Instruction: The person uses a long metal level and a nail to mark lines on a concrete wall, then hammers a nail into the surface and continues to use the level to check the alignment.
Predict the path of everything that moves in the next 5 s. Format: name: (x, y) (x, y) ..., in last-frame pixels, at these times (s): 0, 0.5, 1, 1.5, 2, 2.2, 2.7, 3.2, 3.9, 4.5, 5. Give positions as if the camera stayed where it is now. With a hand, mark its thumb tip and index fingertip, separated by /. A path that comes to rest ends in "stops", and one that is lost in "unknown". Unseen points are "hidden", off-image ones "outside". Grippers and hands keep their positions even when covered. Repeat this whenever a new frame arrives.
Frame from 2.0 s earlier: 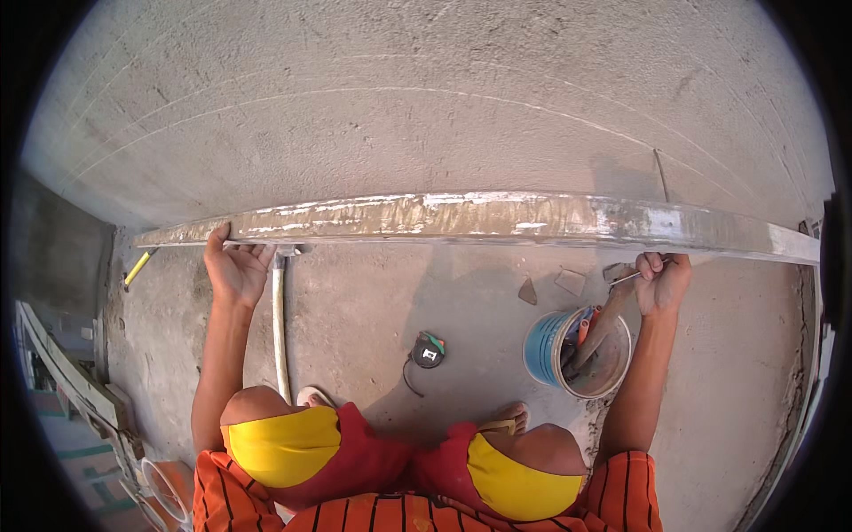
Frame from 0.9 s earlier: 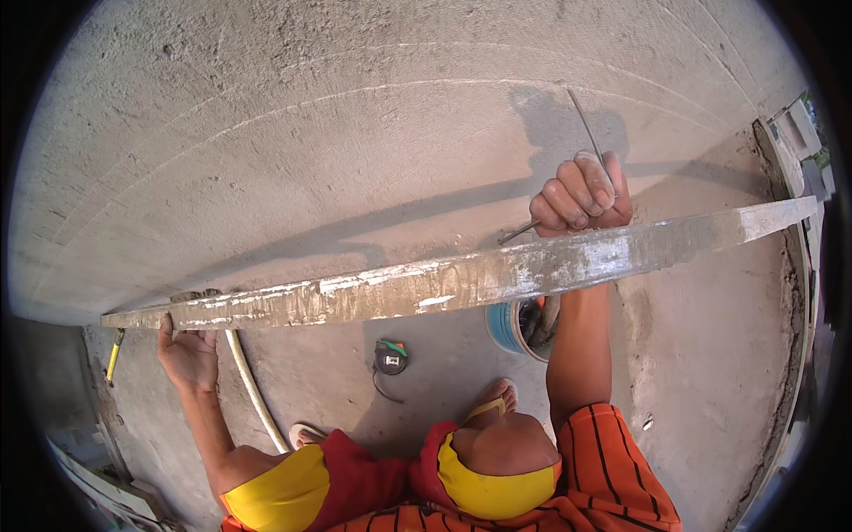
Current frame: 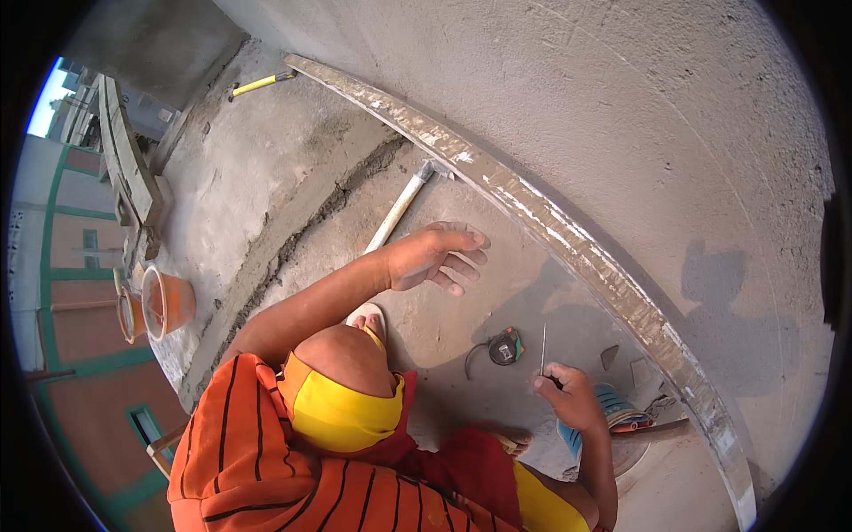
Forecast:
yellow-handled claw hammer: (256, 85) (256, 85) (256, 85) (256, 85) (251, 83) (232, 79) (258, 69) (188, 88) hidden hidden hidden
long steel nail: (543, 350) (371, 390) (90, 272) (143, 214) (130, 183) (160, 77) outside (171, 37) (84, 57) hidden hidden
long steel nail: hidden hidden outside outside outside outside outside (183, 21) (86, 59) hidden hidden
left hand: (477, 229)/(482, 242) (353, 373)/(373, 378) (90, 258)/(114, 249) (135, 207)/(145, 209) (121, 164)/(130, 174) (162, 66)/(170, 72) outside (185, 31)/(188, 29) (97, 53)/(97, 54) unknown
right hand: (535, 383)/(536, 385) (357, 444)/(384, 449) (92, 181)/(119, 181) (275, 82)/(282, 73) (274, 85)/(278, 82) (246, 82)/(257, 81) (240, 90)/(264, 88) (141, 139)/(152, 144) unknown

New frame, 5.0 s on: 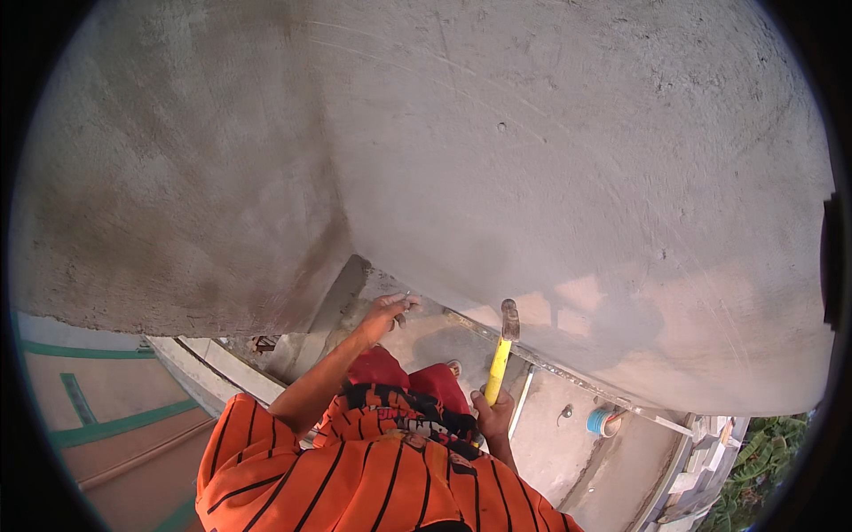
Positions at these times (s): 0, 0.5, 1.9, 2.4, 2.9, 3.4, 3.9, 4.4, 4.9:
yellow-handled claw hammer: (498, 368) (506, 394) (447, 379) (448, 334) (442, 329) (440, 327) (440, 326) (434, 311) (430, 282)
long steel nail: (395, 317) (400, 297) (434, 192) (422, 195) (411, 197) (419, 202) (426, 206) stops
long steel nail: (406, 301) (419, 299) (456, 205) (462, 200) (440, 207) (429, 200) stops
left hand: (408, 305)/(418, 301) (414, 311)/(417, 300) (447, 201)/(444, 198) (458, 197)/(462, 195) (442, 198)/(450, 194) stops
right hand: (476, 393)/(480, 399) (462, 400)/(463, 411) (433, 396)/(436, 404) (434, 346)/(435, 350) (430, 340)/(432, 345) (429, 339)/(431, 344) (429, 338)/(430, 344) (426, 326)/(432, 326) (423, 295)/(434, 292)

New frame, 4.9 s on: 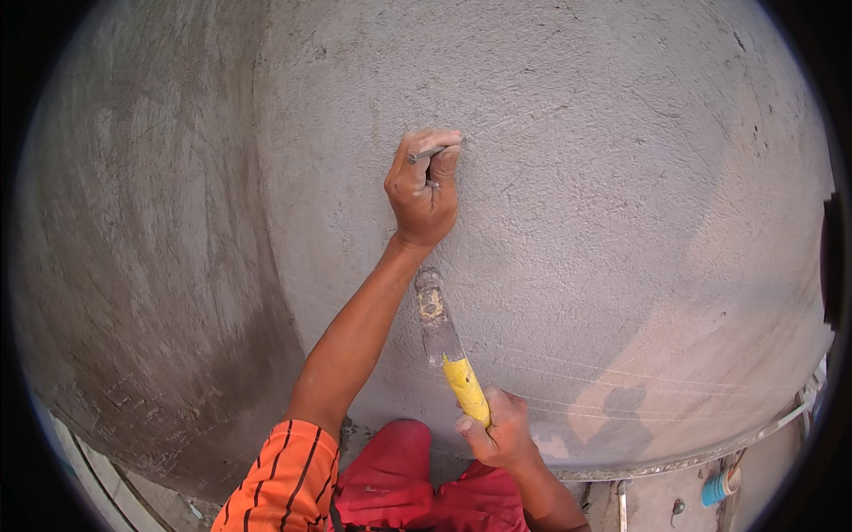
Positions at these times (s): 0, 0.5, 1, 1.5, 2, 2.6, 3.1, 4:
yellow-handled claw hammer: (462, 382) (473, 354) (433, 288) (392, 372) (421, 322) (344, 414) (407, 331) (450, 243)
long steel nail: hidden hidden hidden (580, 347) (597, 336) (618, 350) (628, 328) (636, 315)
long steel nail: (431, 185) (443, 184) (442, 181) (447, 180) (445, 176) (441, 168) (448, 166) hidden
long steel nail: (434, 150) (444, 153) (446, 150) (452, 150) (449, 145) (444, 141) (450, 137) (447, 132)
left hand: (452, 145)/(457, 140) (465, 145)/(463, 141) (462, 146)/(465, 137) (465, 145)/(466, 136) (466, 143)/(466, 136) (458, 131)/(459, 125) (474, 139)/(473, 134) (461, 126)/(462, 122)
right hand: (453, 419)/(473, 409) (456, 396)/(478, 379) (453, 358)/(484, 332) (449, 387)/(487, 351) (472, 368)/(513, 348) (463, 395)/(514, 367) (490, 356)/(537, 341) (491, 333)/(543, 322)

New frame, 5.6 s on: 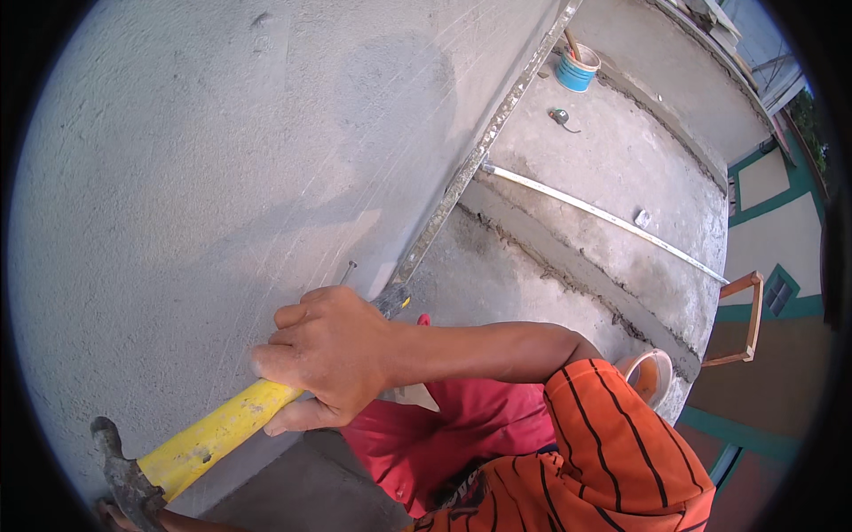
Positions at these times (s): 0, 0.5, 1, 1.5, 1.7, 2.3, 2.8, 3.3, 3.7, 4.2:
yellow-handled claw hammer: (213, 436) (609, 388) (712, 447) (748, 321) (747, 278) (713, 24) outside outside stops
long steel nail: hidden (303, 509) (458, 163) (680, 72) (660, 54) outside outside outside stops
left hand: (111, 492)/(105, 490) (308, 522)/(304, 495) (479, 141)/(475, 140) (687, 66)/(673, 70) (665, 48)/(656, 54) outside outside outside stops
right hand: (283, 423)/(298, 373) (635, 432)/(635, 428) (698, 461)/(690, 474) (742, 343)/(736, 359) (742, 294)/(737, 310) (705, 22)/(708, 24) outside outside stops

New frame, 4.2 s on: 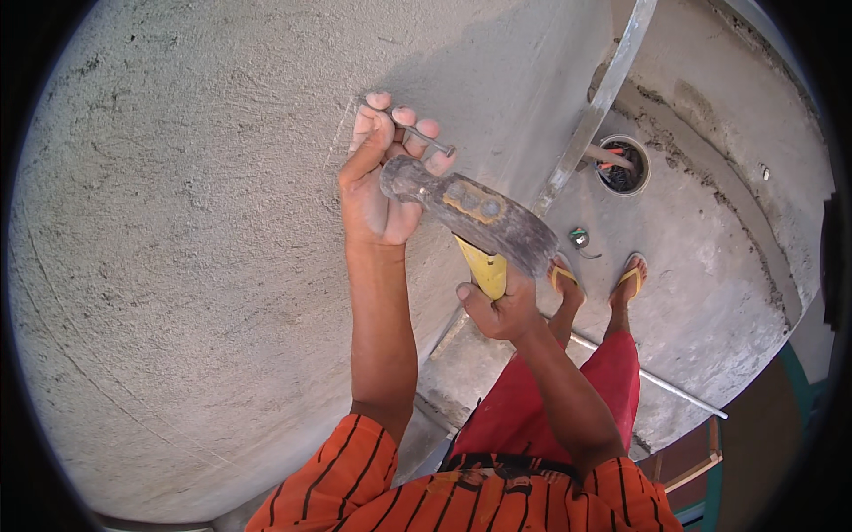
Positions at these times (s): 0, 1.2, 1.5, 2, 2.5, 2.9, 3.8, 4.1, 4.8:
yellow-handled claw hammer: (485, 266) (496, 223) (508, 259) (520, 252) (579, 320) (548, 287) (566, 282) (541, 259) (628, 243)
long steel nail: (407, 129) (409, 102) (414, 93) (413, 88) (419, 86) (417, 84) (403, 91) (401, 90) (381, 96)
left hand: (376, 119)/(381, 102) (368, 97)/(379, 81) (373, 90)/(384, 75) (373, 86)/(385, 72) (377, 83)/(388, 69) (376, 83)/(388, 69) (368, 89)/(379, 74) (369, 89)/(375, 75) (346, 101)/(353, 77)
right hand: (463, 288)/(479, 285) (452, 262)/(467, 270) (448, 261)/(463, 278) (459, 262)/(476, 279) (465, 261)/(484, 277) (459, 260)/(478, 274) (467, 261)/(484, 273) (463, 257)/(473, 268) (613, 270)/(613, 268)

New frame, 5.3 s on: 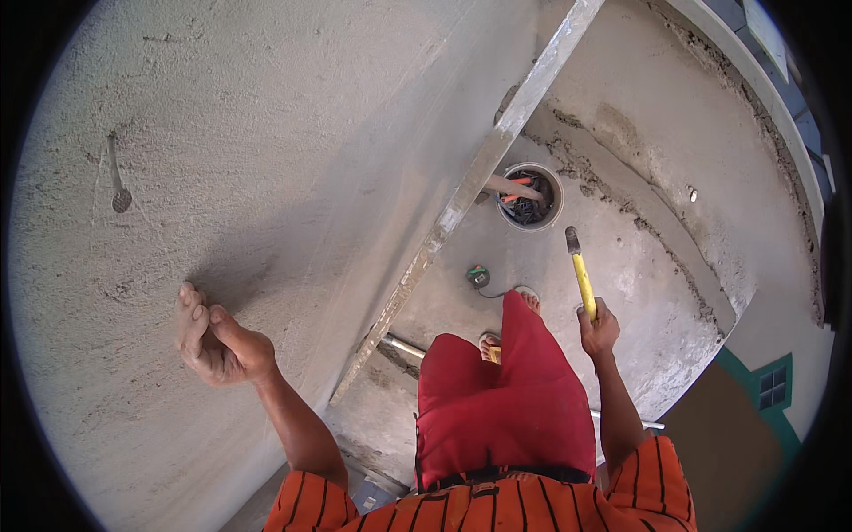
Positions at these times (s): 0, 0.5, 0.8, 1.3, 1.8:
yellow-handled claw hammer: (583, 283) (562, 247) (554, 254) (554, 272) (558, 303)
left hand: (203, 313)/(200, 305) (229, 265)/(233, 263) (243, 263)/(244, 262) (151, 65)/(118, 44) (351, 284)/(337, 269)
right hand: (581, 308)/(589, 309) (565, 264)/(572, 262) (558, 270)/(567, 266) (560, 282)/(567, 282) (549, 264)/(550, 257)

